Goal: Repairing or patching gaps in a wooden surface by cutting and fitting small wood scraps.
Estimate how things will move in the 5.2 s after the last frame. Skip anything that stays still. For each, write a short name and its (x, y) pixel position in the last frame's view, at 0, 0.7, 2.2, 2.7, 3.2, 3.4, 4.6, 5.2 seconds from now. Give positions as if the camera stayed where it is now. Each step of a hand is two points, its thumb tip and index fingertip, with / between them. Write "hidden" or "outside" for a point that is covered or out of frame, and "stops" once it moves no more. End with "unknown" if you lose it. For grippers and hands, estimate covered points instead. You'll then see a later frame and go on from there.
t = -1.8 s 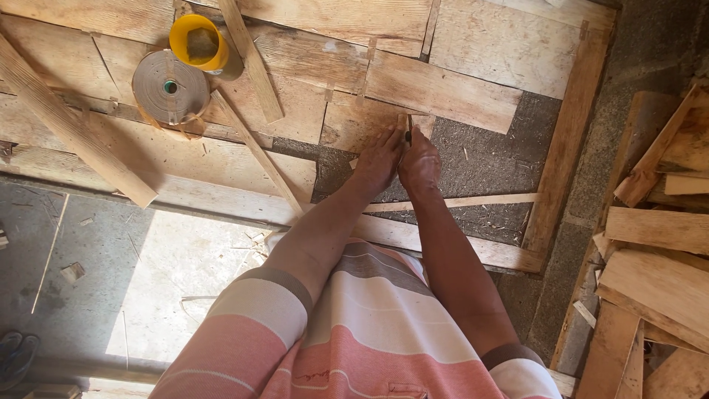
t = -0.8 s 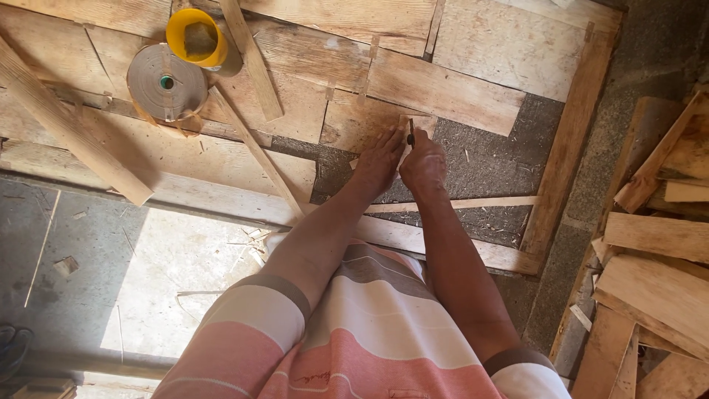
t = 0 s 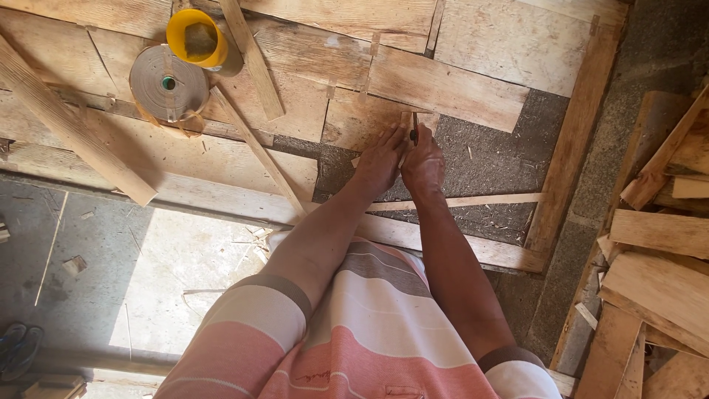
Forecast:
red utility knife: (414, 131) (414, 132) (414, 139) (416, 134) (414, 131) (412, 130) (436, 158) (418, 150)
short rectangular veneer scrap: (423, 124) (423, 124) (416, 127) (415, 130) (416, 126) (415, 125) (413, 140) (408, 135)
right hand: (413, 143)/(420, 130) (414, 146)/(422, 128) (415, 148)/(417, 139) (420, 151)/(423, 127) (417, 145)/(421, 124) (417, 143)/(419, 126) (429, 166)/(439, 148) (424, 155)/(421, 142)

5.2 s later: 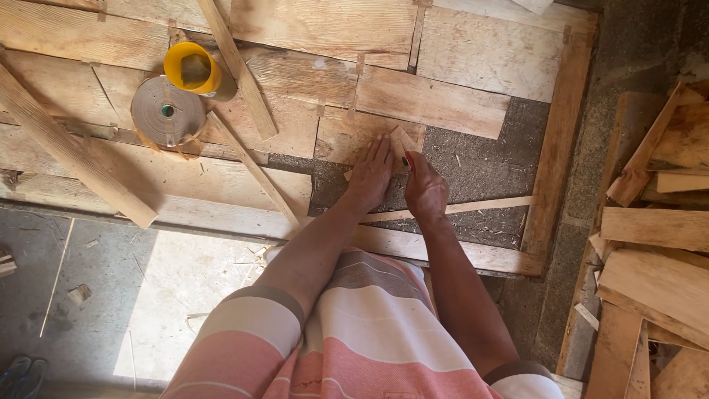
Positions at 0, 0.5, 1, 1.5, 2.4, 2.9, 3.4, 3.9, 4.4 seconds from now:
red utility knife: (409, 162) (409, 155) (406, 152) (407, 158) (455, 175) (466, 194) (466, 194) hidden hidden
short rectangular veneer scrap: (400, 149) (401, 157) (400, 156) (399, 157) (397, 157) (397, 164) (400, 189) (387, 190) (387, 190)
tiny wood chip: hidden hidden hidden hidden hidden hidden (424, 140) (409, 125) (416, 64)
left hand: (387, 187)/(390, 146) (381, 177)/(394, 149) (383, 174)/(393, 147) (383, 172)/(392, 146) (382, 173)/(389, 159) (378, 175)/(393, 147) (392, 204)/(399, 168) (408, 124)/(407, 123) (397, 90)/(406, 69)
right hand: (416, 167)/(412, 154) (418, 163)/(413, 148) (418, 168)/(412, 149) (419, 178)/(410, 154) (445, 189)/(467, 167) (409, 150)/(409, 153) (425, 143)/(421, 143) (415, 124)/(416, 123) (428, 64)/(428, 64)

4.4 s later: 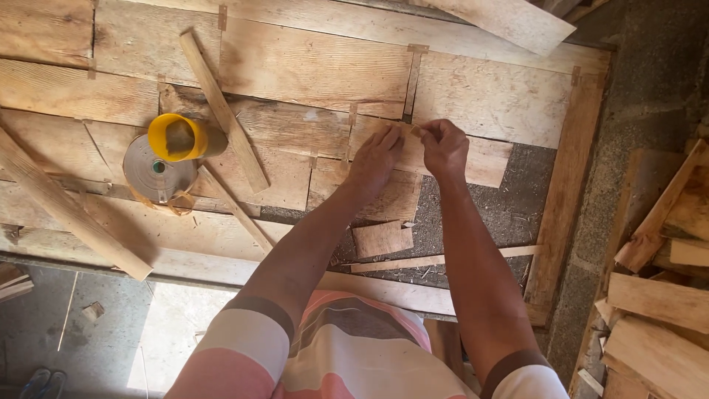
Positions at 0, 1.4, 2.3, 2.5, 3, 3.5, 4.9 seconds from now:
tiny wood chip: (409, 130) (411, 116) stops
left hand: (389, 155)/(399, 135) (392, 155)/(403, 130) (394, 158)/(406, 125) stops
right hand: (421, 131)/(422, 130) (417, 113)/(417, 112) (413, 112)/(415, 111) (413, 113)/(416, 112) (412, 113)/(416, 112) (412, 113)/(415, 112) (454, 219)/(456, 216)

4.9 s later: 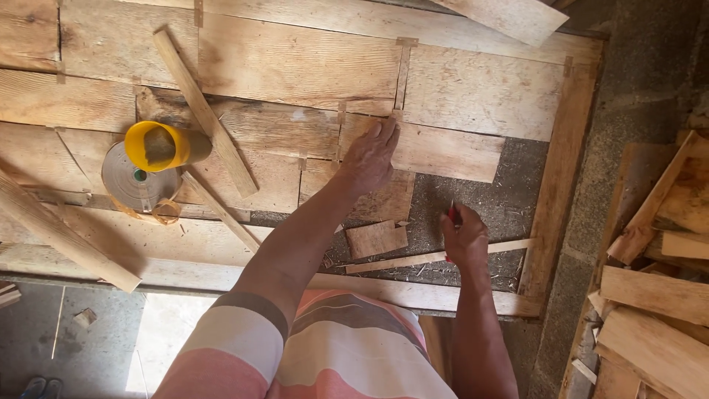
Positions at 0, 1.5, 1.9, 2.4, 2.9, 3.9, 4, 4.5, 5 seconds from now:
red utility knife: (453, 218) (395, 138) (402, 143) (399, 139) (416, 117) (443, 108) (444, 110) (419, 105) (424, 108)
left hand: (386, 163)/(392, 124) (389, 146)/(395, 133) (381, 153)/(391, 126) (385, 152)/(393, 131) (385, 156)/(395, 121) (387, 148)/(396, 116) stops
right hand: (445, 221)/(447, 217) (396, 153)/(406, 145) (405, 154)/(412, 136) (405, 149)/(408, 131) (431, 128)/(426, 118) (428, 121)/(418, 110) (422, 120)/(419, 108) (438, 112)/(419, 102) (439, 116)/(423, 106)

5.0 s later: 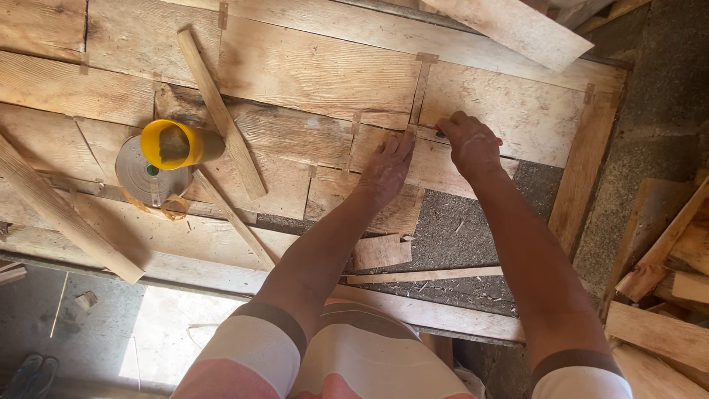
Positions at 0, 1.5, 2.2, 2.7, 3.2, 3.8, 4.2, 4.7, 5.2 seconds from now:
red utility knife: (444, 131) (489, 152) (482, 153) stops
tiny wood chip: hidden (412, 139) (412, 139) (414, 140) (443, 124) (414, 137) (413, 137) (412, 136) hidden
left hand: (397, 164)/(410, 133) (396, 147)/(406, 136) (395, 152)/(402, 141) (394, 154)/(403, 142) (402, 169)/(400, 142) (405, 195)/(404, 140) stops
right hand: (456, 136)/(440, 125) (454, 139)/(451, 136) (415, 140)/(419, 135) (416, 143)/(422, 140) (444, 123)/(446, 121) (415, 136)/(418, 133) (415, 136)/(419, 132) (414, 136)/(419, 130) (462, 124)/(460, 126)

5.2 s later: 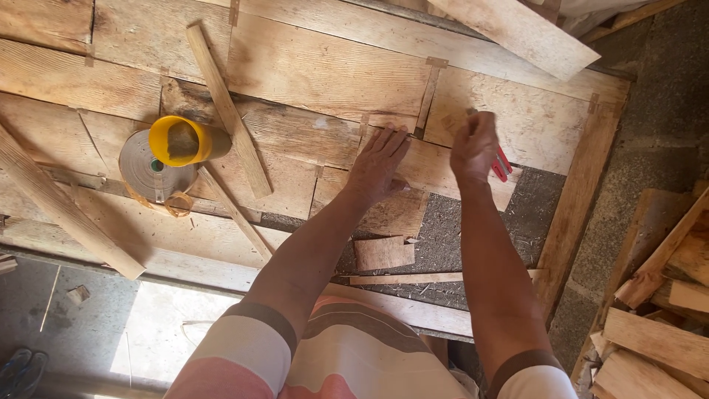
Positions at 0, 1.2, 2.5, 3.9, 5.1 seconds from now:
left hand: (406, 191)/(407, 137) (406, 193)/(407, 137) (403, 189)/(410, 134) (403, 188)/(406, 137) (398, 185)/(394, 154)
right hand: (467, 123)/(465, 125) (419, 143)/(421, 130) (426, 153)/(423, 136) (431, 158)/(422, 127) (426, 191)/(434, 152)

